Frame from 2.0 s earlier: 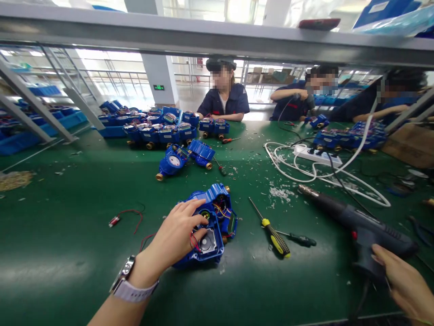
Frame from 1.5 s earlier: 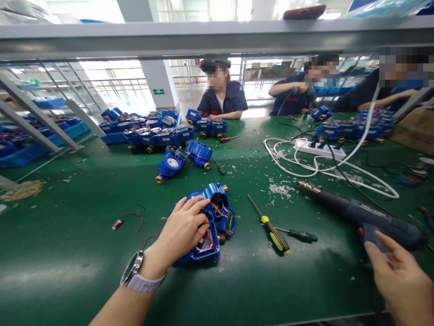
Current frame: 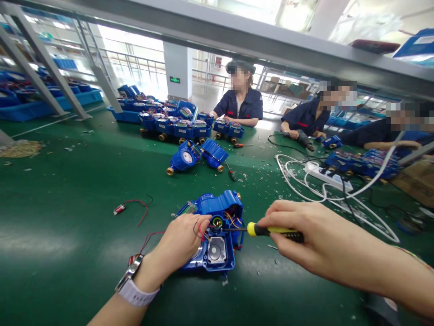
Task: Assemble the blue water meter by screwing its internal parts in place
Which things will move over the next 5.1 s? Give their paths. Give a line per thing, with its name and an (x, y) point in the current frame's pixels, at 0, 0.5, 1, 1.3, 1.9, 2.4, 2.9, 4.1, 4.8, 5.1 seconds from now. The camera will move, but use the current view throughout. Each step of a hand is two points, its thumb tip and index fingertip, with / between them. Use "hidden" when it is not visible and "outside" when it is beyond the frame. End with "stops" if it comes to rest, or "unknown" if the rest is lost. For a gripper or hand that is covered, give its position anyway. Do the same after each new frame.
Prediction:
yellow and black screwdriver: (253, 229) (237, 223) (240, 224) (241, 225) (237, 228) (238, 228) (243, 230) (241, 232) (240, 222) (240, 228)
left hand: (207, 220)/(213, 222) (207, 219)/(213, 223) (207, 216)/(215, 221) (207, 216)/(215, 221) (220, 239)/(223, 219) (225, 257)/(223, 221) (226, 281)/(223, 218) (218, 278)/(217, 219) (218, 279)/(214, 218) (218, 274)/(215, 218)
right hand: (275, 230)/(258, 236) (243, 223)/(250, 233) (244, 225)/(245, 229) (246, 228)/(244, 231) (249, 239)/(252, 241) (248, 240)/(250, 239) (257, 236)/(254, 239) (253, 237)/(244, 238) (249, 223)/(240, 224) (250, 229)/(245, 234)

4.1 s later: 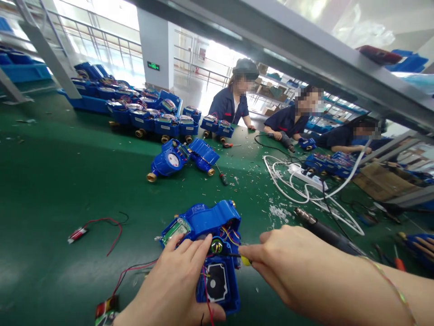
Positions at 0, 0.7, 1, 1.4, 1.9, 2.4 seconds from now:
yellow and black screwdriver: (245, 258) (243, 246) (242, 251) (244, 256) (243, 248) (240, 249)
left hand: (221, 323)/(213, 239) (221, 324)/(209, 238) (221, 318)/(210, 238) (220, 312)/(209, 236) (225, 309)/(210, 238) (221, 298)/(211, 238)
right hand: (263, 267)/(250, 267) (258, 251)/(246, 250) (258, 255)/(251, 261) (266, 267)/(246, 262) (260, 252)/(256, 258) (256, 257)/(251, 258)

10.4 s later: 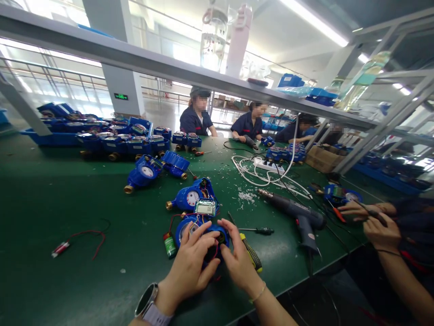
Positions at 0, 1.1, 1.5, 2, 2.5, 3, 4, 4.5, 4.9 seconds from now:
left hand: (214, 256)/(218, 248) (222, 238)/(218, 225) (227, 243)/(220, 226) (224, 237)/(216, 232) (223, 241)/(218, 231) (223, 239)/(219, 230) (205, 228)/(212, 215) stops
right hand: (224, 244)/(221, 222) (223, 243)/(224, 221) (220, 249)/(222, 220) (219, 248)/(220, 220) (216, 251)/(221, 220) (215, 248)/(221, 219) (212, 233)/(210, 223) (216, 228)/(214, 220) (215, 232)/(215, 220)

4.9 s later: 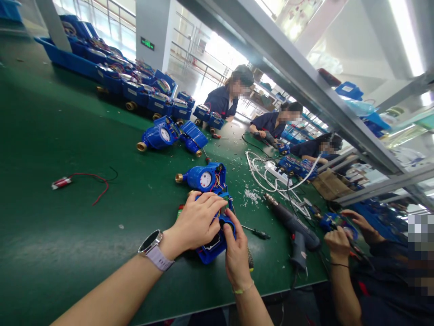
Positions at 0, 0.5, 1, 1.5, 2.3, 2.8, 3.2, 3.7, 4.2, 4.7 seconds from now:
open blue water meter with wires: (207, 234) (211, 235) (211, 234) (214, 225) (222, 229) stops
left hand: (218, 217)/(229, 205) (222, 229)/(224, 228) (221, 230)/(226, 217) (227, 227)/(228, 212) (227, 227)/(228, 211) (231, 227)/(229, 211) stops
right hand: (226, 223)/(227, 210) (230, 227)/(230, 210) (225, 218)/(226, 209) (233, 212)/(233, 204) (236, 209)/(233, 202) (236, 209)/(233, 201) (231, 212)/(234, 203) (232, 212)/(231, 204) (240, 209)/(235, 201) (235, 214)/(233, 204)

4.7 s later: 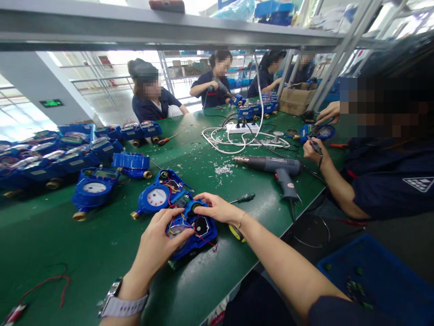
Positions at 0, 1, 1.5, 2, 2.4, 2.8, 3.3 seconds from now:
left hand: (191, 226)/(184, 210) (197, 204)/(189, 187) (201, 204)/(193, 186) (198, 203)/(196, 178) (203, 205)/(193, 181) (199, 206)/(191, 188) (198, 212)/(196, 195)
right hand: (192, 210)/(191, 200) (196, 209)/(190, 198) (203, 215)/(192, 198) (202, 216)/(191, 202) (200, 216)/(193, 198) (198, 213)/(194, 197) (186, 205)/(190, 201)

